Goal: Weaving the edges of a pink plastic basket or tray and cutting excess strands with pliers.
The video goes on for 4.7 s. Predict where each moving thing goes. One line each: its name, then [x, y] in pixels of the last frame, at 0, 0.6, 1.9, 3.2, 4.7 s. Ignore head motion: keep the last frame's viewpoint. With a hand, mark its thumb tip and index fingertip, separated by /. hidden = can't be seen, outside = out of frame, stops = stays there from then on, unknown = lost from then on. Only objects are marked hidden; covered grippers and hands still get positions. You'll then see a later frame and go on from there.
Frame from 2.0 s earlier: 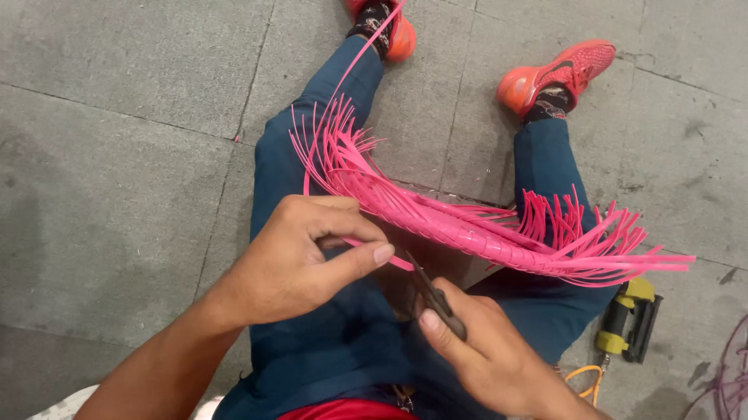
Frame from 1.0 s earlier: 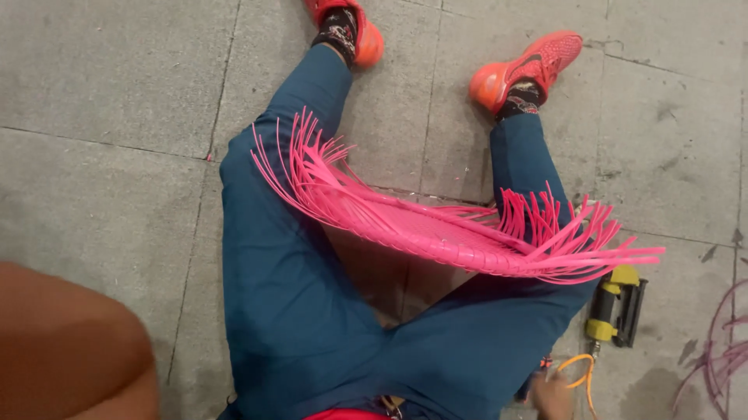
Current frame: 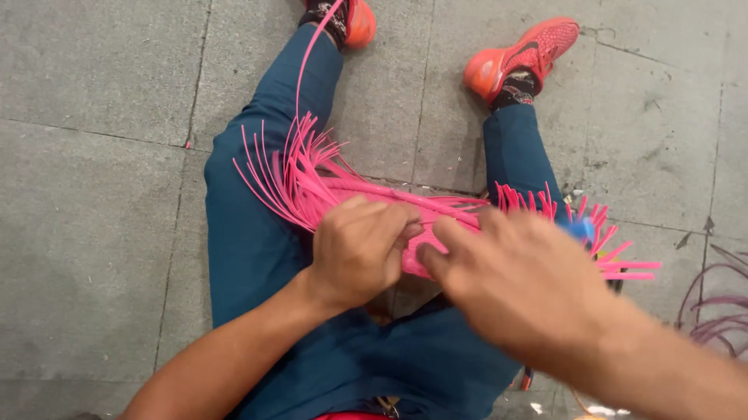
round pink woven tray: [415, 224] [428, 232] [435, 234] [439, 254] [449, 249]
blue-handled weaving awl: [570, 233] [516, 286] [513, 288] [590, 338] [495, 301]
long pink plastic strand: [299, 105] [308, 107] [332, 116] [355, 159] [365, 156]
left hand: [418, 228]/[414, 225] [408, 219]/[400, 214] [391, 253]/[378, 242] [428, 305]/[430, 277] [426, 270]/[414, 265]
right hand: [463, 284]/[439, 253] [466, 296]/[430, 255] [467, 314]/[437, 276] [477, 334]/[463, 286] [463, 311]/[444, 287]

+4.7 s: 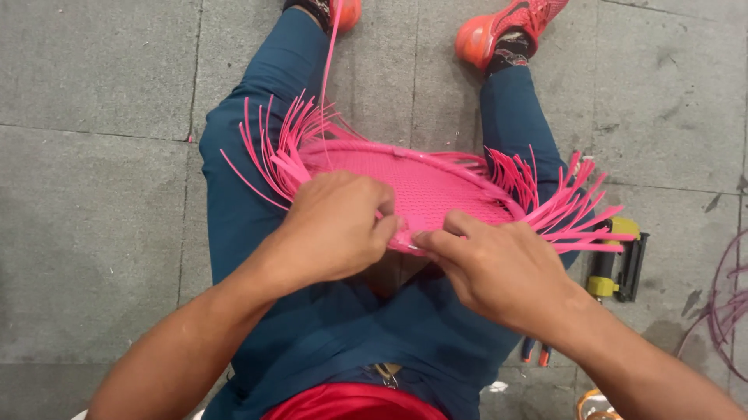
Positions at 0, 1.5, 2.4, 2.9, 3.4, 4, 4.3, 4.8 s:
round pink woven tray: [415, 198] [412, 202] [397, 200] [394, 195] [389, 192] [403, 193] [408, 191] [410, 197]
blue-handled weaving awl: [467, 249] hidden hidden [594, 260] [523, 256] [485, 246] [506, 234] [589, 398]
long pink plastic strand: [324, 111] [471, 275] [377, 230] [335, 193] [312, 163] [314, 158] [319, 151] [321, 171]
left hand: [394, 221]/[385, 220] [371, 231]/[368, 222] [464, 313]/[475, 289] [393, 282]/[393, 274] [413, 221]/[401, 217] [420, 243]/[417, 238] [413, 243]/[406, 243] [408, 264]/[401, 260]
right hand: [436, 261]/[417, 239] [614, 364]/[649, 376] [613, 386]/[632, 384] [483, 272]/[451, 229] [463, 256]/[438, 232] [459, 258]/[451, 245] [459, 266]/[478, 241] [545, 388]/[613, 397]

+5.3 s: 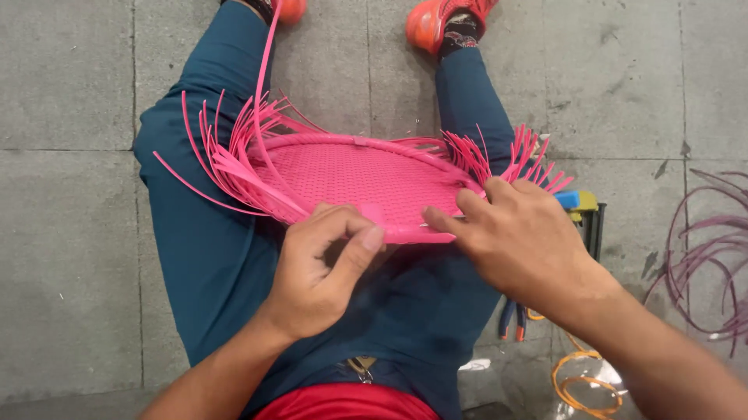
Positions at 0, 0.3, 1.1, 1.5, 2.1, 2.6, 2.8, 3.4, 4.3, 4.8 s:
round pink woven tray: [368, 187] [356, 182] [365, 180] [361, 180] [367, 184] [379, 176] [383, 175] [382, 174] [389, 172] [393, 171]
blue-handled weaving awl: [549, 203] [534, 200] [448, 228] [546, 206] [530, 195] [517, 187] [512, 183] [491, 201] [477, 183] [485, 191]
long pink plastic strand: [263, 152] [255, 147] [259, 147] [258, 144] [254, 146] [265, 139] [268, 136] [271, 143] [272, 125] [275, 124]
left hand: [378, 235]/[376, 248] [382, 232]/[378, 244] [390, 228]/[380, 236] [403, 234]/[400, 230] [382, 266]/[396, 239] [434, 245]/[434, 247] [421, 237]/[413, 246] [425, 233]/[413, 242] [406, 225]/[415, 215] [416, 240]/[418, 232]
right hand: [467, 235]/[428, 210] [444, 243]/[418, 217] [434, 240]/[412, 231] [465, 244]/[424, 225] [442, 257]/[466, 258] [513, 269]/[533, 256] [487, 212]/[453, 201] [456, 224]/[445, 217] [457, 212]/[455, 212] [458, 209]/[466, 210]

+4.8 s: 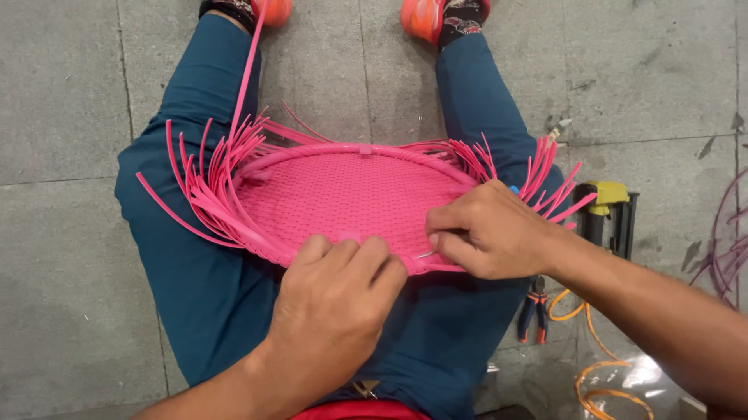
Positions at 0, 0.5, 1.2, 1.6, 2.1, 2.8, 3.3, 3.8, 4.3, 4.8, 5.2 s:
round pink woven tray: [360, 208] [357, 209] [356, 207] [355, 206] [350, 208] [342, 205] [333, 216] stops
dark metal scissors: hidden hidden hidden hidden hidden hidden hidden [547, 329] [276, 336] [236, 357] [307, 337]
blue-handled weaving awl: [470, 219] [472, 246] [464, 238] [441, 225] [520, 203] hidden hidden hidden hidden hidden hidden
long pink plastic strand: [230, 163] [232, 173] [229, 170] [232, 166] [220, 169] [206, 124] [206, 124] [57, 93] [125, 190] [121, 213] [82, 208]
left hand: [383, 291]/[384, 283] [400, 297]/[395, 289] [394, 296]/[394, 285] [418, 293]/[404, 265] [398, 287]/[393, 278] [395, 288]/[402, 279] [301, 267]/[292, 234] [151, 191]/[135, 190] [196, 292]/[187, 287] [195, 319]/[188, 309] [164, 322]/[167, 319]
right hand: [439, 242]/[450, 242] [451, 302]/[427, 245] [439, 285]/[421, 242] [424, 258]/[422, 251] [492, 202]/[491, 198] [511, 315]/[512, 295] [500, 321]/[501, 316] [565, 325]/[542, 301] [271, 368]/[259, 335] [217, 371]/[213, 323] [291, 369]/[290, 358]

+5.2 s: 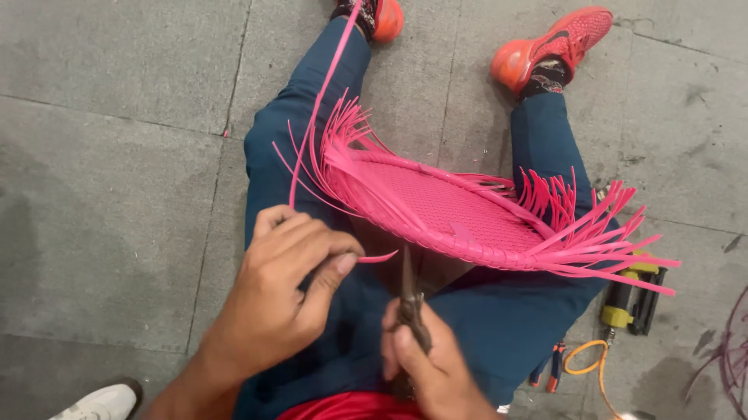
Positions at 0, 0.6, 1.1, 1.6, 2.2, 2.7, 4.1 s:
dark metal scissors: [410, 309] [441, 330] [544, 378] hidden hidden hidden hidden
blue-handled weaving awl: hidden hidden hidden hidden [628, 251] [568, 216] [525, 195]
long pink plastic strand: [305, 146] [330, 137] [329, 118] [328, 99] [348, 91] [354, 97] [356, 100]
left hand: [350, 253]/[350, 253] [390, 289]/[389, 287] [290, 252]/[305, 222] [368, 227]/[408, 207] [418, 211]/[428, 208] [424, 217]/[412, 218] [406, 198]/[392, 210]
right hand: [398, 333]/[386, 327] [433, 350]/[434, 342] [559, 335]/[570, 339] [602, 332]/[602, 331] [553, 282]/[502, 230] [477, 270]/[453, 248] [444, 242]/[420, 234]

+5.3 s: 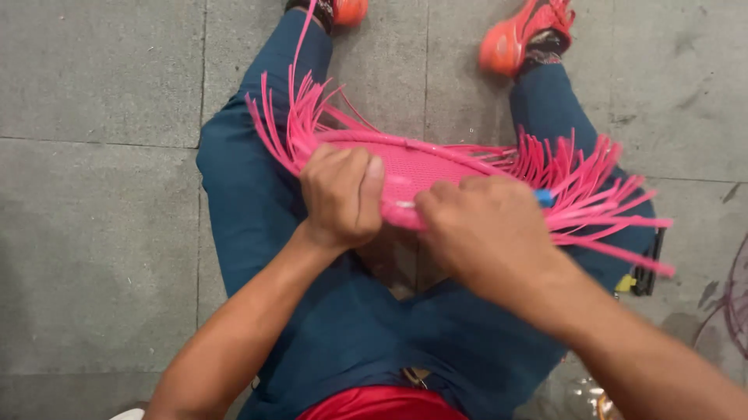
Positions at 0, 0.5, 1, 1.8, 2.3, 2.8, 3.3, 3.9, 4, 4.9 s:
round pink woven tray: [421, 187] [434, 35] [398, 22] [399, 18] [396, 30] stops
blue-handled weaving awl: [526, 199] [497, 32] [429, 110] [398, 117] [402, 122] [396, 121] [398, 117] [398, 132] [412, 142] [406, 116]
long pink plastic strand: [293, 76] outside outside outside outside [286, 1] [282, 13] [286, 10] [284, 13] [292, 12]
left hand: [378, 160]/[370, 179] outside [351, 80]/[348, 80] [342, 55]/[339, 55] [353, 111]/[360, 110] [363, 109]/[361, 106] [353, 104]/[354, 105] [366, 109]/[365, 107] [359, 125]/[357, 104] [379, 92]/[377, 101]
right hand: [424, 238]/[435, 215] [474, 93]/[506, 58] [412, 110]/[407, 97] [396, 123]/[396, 112] [403, 120]/[401, 111] [397, 123]/[398, 116] [397, 119]/[400, 117] [401, 131]/[398, 132] [414, 145]/[414, 144] [410, 120]/[395, 108]

